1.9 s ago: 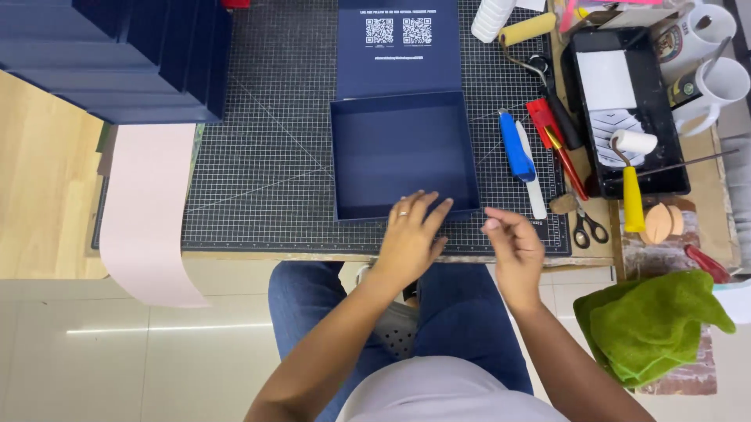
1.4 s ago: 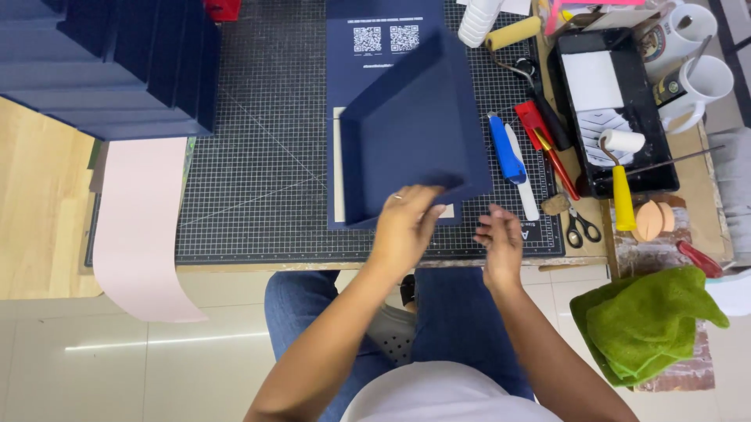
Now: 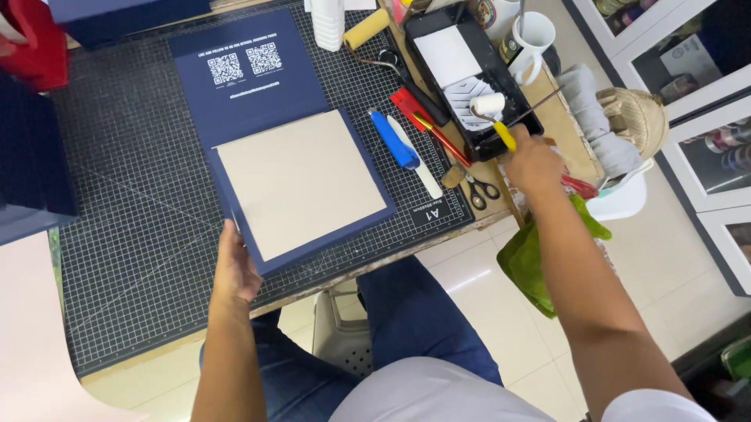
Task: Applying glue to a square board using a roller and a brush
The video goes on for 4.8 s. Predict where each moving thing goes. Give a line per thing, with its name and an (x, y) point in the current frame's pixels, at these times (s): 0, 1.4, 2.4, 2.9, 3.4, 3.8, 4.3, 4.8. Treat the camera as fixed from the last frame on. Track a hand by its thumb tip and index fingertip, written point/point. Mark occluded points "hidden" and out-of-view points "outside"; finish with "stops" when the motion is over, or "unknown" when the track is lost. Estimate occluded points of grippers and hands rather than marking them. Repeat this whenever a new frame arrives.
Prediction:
small white glue roller with yellow handle: (500, 128) (488, 110) (489, 100) (437, 114) (279, 231) (244, 193) (227, 207) (214, 210)
left hand: (231, 219)/(255, 222) (238, 226)/(247, 229) (228, 228)/(247, 227) (232, 232)/(251, 226) (238, 225)/(261, 232) (238, 228)/(263, 236) (237, 229)/(263, 238) (235, 227)/(257, 232)
right hand: (507, 155)/(510, 135) (501, 116)/(499, 104) (505, 113)/(503, 97) (469, 123)/(468, 97) (336, 219)/(327, 203) (303, 187)/(299, 168) (291, 196)/(290, 175) (281, 202)/(280, 183)

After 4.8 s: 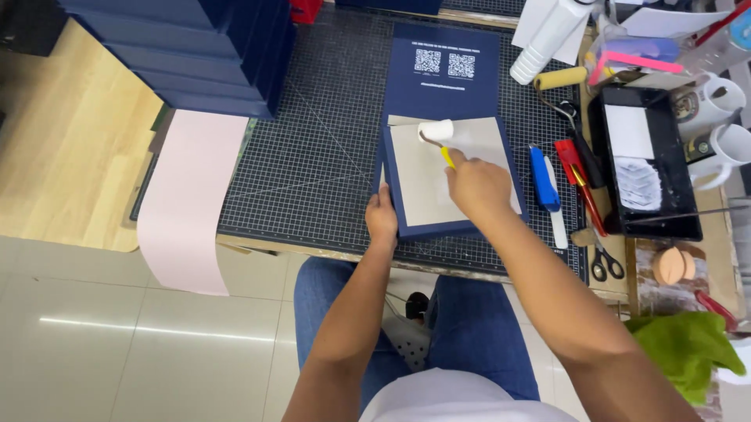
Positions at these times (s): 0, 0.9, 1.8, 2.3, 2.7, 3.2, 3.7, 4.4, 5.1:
small white glue roller with yellow handle: (445, 152) (422, 155) (665, 169) (663, 190) (661, 202) (680, 197) (499, 151) (501, 145) (526, 195)
right hand: (452, 178)/(455, 164) (428, 176)/(430, 164) (668, 183)/(675, 168) (674, 193)/(674, 184) (670, 208)/(673, 199) (690, 211)/(694, 199) (510, 168)/(505, 152) (514, 167)/(508, 151) (540, 210)/(530, 194)

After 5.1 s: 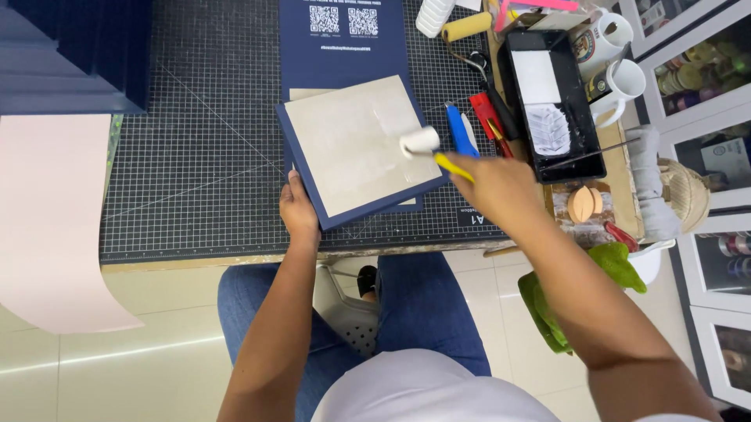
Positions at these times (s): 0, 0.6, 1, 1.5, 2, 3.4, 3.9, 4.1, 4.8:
small white glue roller with yellow handle: (442, 161) (464, 179) (423, 97) (424, 90) (433, 109) (436, 142) (425, 185) (378, 107) (585, 143)
right hand: (457, 176)/(446, 159) (482, 193)/(470, 176) (435, 116)/(429, 101) (437, 106)/(431, 91) (449, 129)/(441, 111) (449, 156)/(438, 141) (436, 196)/(428, 181) (391, 131)/(386, 117) (588, 156)/(594, 143)

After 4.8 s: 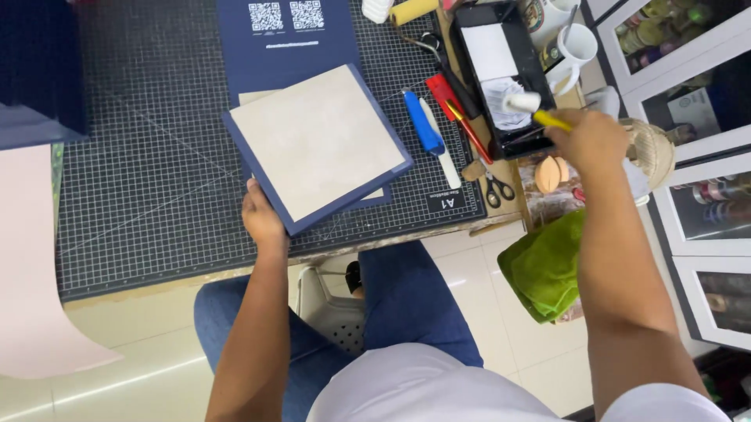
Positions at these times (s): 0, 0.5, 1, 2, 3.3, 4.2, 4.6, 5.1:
small white glue roller with yellow handle: (541, 117) (516, 111) (352, 155) (293, 207) (271, 168) (267, 169) (252, 140) (243, 126)
right hand: (545, 130)/(550, 115) (527, 125)/(525, 108) (374, 169)/(365, 150) (304, 221)/(304, 205) (284, 181)/(282, 166) (281, 178)/(279, 167) (267, 150)/(264, 137) (258, 139)/(257, 127)

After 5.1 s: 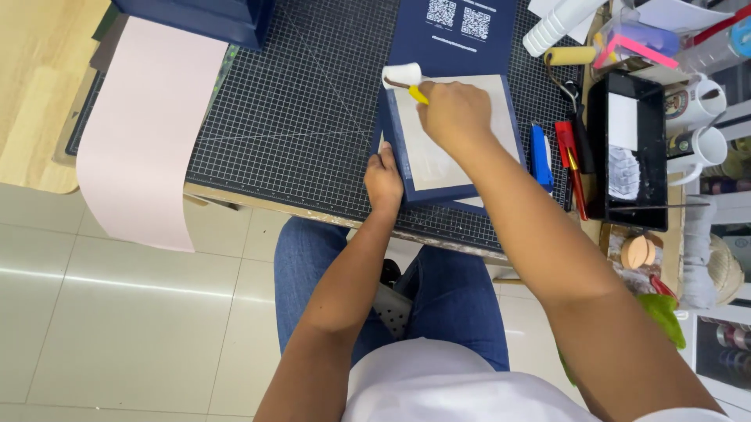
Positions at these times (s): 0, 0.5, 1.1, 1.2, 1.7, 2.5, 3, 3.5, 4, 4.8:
small white glue roller with yellow handle: (415, 93) (423, 118) (449, 213) (446, 201) (445, 211) (429, 135) (466, 173) (494, 195) (512, 190) (564, 129)
right hand: (424, 108)/(424, 99) (431, 135)/(433, 124) (460, 231)/(455, 215) (458, 224)/(454, 208) (456, 228)/(451, 214) (436, 151)/(436, 142) (477, 189)/(474, 179) (507, 203)/(500, 189) (523, 205)/(515, 193) (585, 146)/(573, 123)

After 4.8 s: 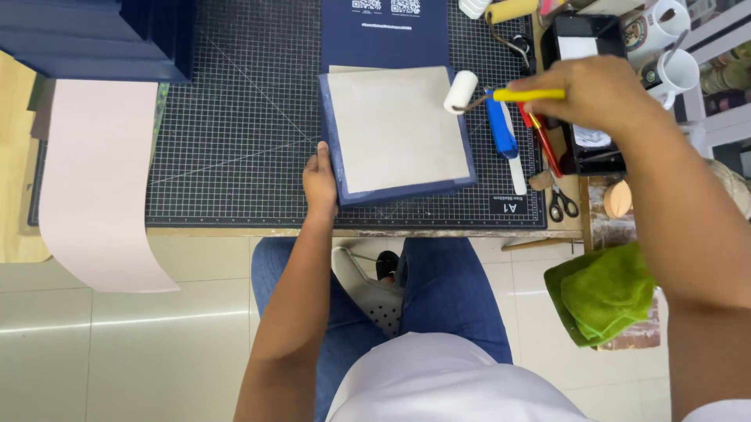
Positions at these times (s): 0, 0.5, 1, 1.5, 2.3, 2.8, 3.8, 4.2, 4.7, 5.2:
small white glue roller with yellow handle: (501, 96) (389, 65) (425, 63) (369, 63) (482, 62) (501, 154) (503, 171) (453, 178) (426, 181) (383, 188)
right hand: (525, 110)/(510, 88) (416, 71)/(397, 56) (453, 66)/(434, 52) (395, 63)/(378, 50) (509, 65)/(492, 53) (535, 160)/(512, 143) (534, 181)/(512, 164) (479, 184)/(459, 174) (447, 184)/(430, 177) (408, 192)/(391, 185)

